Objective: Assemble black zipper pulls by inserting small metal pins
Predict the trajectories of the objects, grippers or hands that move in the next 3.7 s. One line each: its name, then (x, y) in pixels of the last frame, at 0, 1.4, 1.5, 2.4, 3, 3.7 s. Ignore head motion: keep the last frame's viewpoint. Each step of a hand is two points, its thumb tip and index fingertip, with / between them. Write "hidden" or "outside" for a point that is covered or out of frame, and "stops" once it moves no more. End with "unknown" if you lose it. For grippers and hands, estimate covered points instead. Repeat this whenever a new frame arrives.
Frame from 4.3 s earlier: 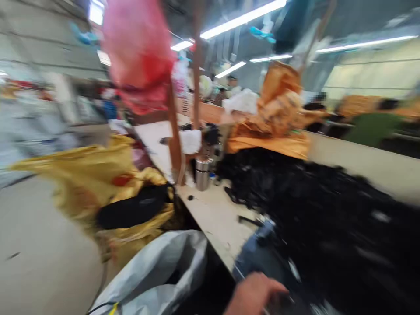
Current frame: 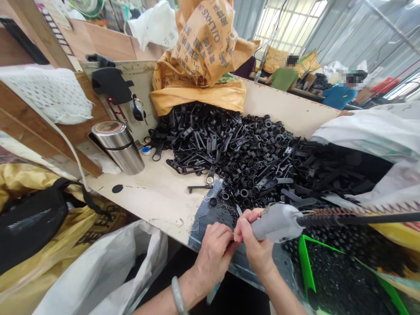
black plastic pull with ring end: hidden hidden hidden (180, 261) (194, 247) (204, 239)
left hand: (235, 237)/(235, 246) (129, 274)/(126, 261) (136, 271)/(137, 262) (189, 235)/(197, 236) (204, 246)/(207, 224) (214, 240)/(208, 216)

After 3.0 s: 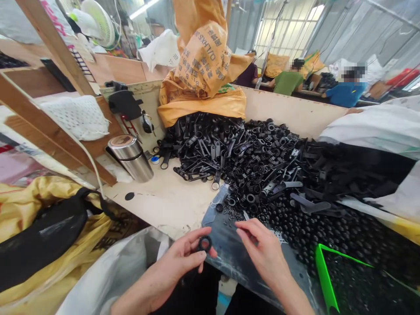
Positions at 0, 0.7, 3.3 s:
black plastic pull with ring end: (199, 254) (210, 245) hidden
small metal pin: hidden (239, 243) (239, 254)
left hand: (208, 253)/(212, 231) (220, 246)/(213, 222) unknown
right hand: (239, 231)/(233, 229) (247, 248)/(241, 243) (242, 255)/(241, 254)

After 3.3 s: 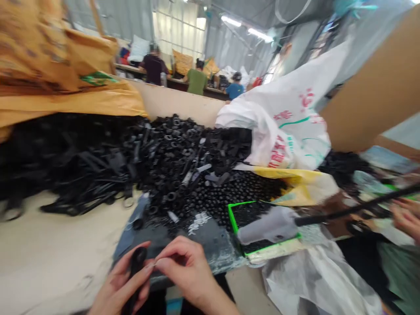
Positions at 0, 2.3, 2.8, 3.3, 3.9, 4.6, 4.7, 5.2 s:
black plastic pull with ring end: hidden hidden hidden (147, 266) (142, 265) (140, 261) stops
small metal pin: (154, 265) hidden hidden hidden (161, 258) (176, 235) (180, 236) (181, 235)

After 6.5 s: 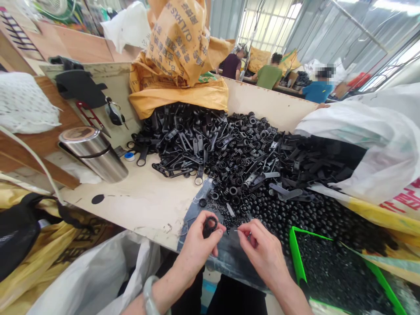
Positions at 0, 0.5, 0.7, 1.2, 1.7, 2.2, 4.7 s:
black plastic pull with ring end: (209, 229) (222, 225) (220, 223) (216, 223) (224, 234) (216, 232) hidden
small metal pin: (236, 230) (237, 233) (234, 232) (233, 234) (237, 246) hidden hidden
left hand: (223, 227)/(216, 223) (236, 231)/(229, 223) (234, 228)/(227, 222) (228, 225)/(223, 221) (237, 237)/(230, 234) (230, 236)/(224, 234) unknown
right hand: (242, 232)/(239, 236) (240, 234)/(238, 240) (240, 235)/(236, 237) (240, 234)/(237, 238) (245, 249)/(239, 252) (278, 242)/(273, 239) unknown

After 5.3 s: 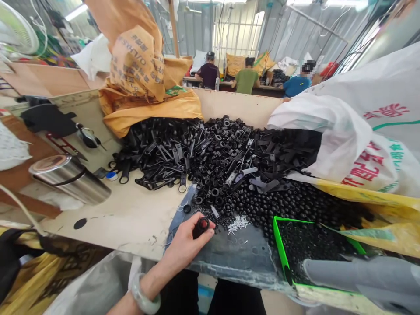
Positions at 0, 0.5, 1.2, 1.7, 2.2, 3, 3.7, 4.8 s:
black plastic pull with ring end: (200, 228) (204, 261) (191, 250) (192, 247) (196, 251) (181, 241) (204, 228) (181, 242)
left hand: (213, 229)/(210, 230) (223, 266)/(212, 266) (209, 252)/(203, 253) (210, 248)/(207, 249) (213, 249)/(211, 246) (198, 239)/(191, 240) (194, 233)/(204, 235) (200, 235)/(194, 234)

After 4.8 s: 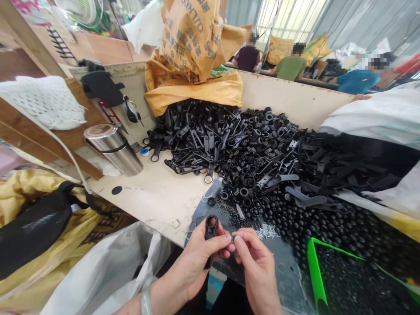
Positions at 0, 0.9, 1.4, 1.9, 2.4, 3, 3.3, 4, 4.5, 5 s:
black plastic pull with ring end: (210, 238) (214, 239) (210, 251) (207, 264) (215, 264) (216, 263) (216, 263) (216, 265) (215, 264) (214, 261)
small black round cap: hidden hidden hidden hidden hidden (234, 272) (239, 267) (254, 255) hidden hidden
left hand: (232, 237)/(223, 233) (241, 257)/(222, 233) unknown

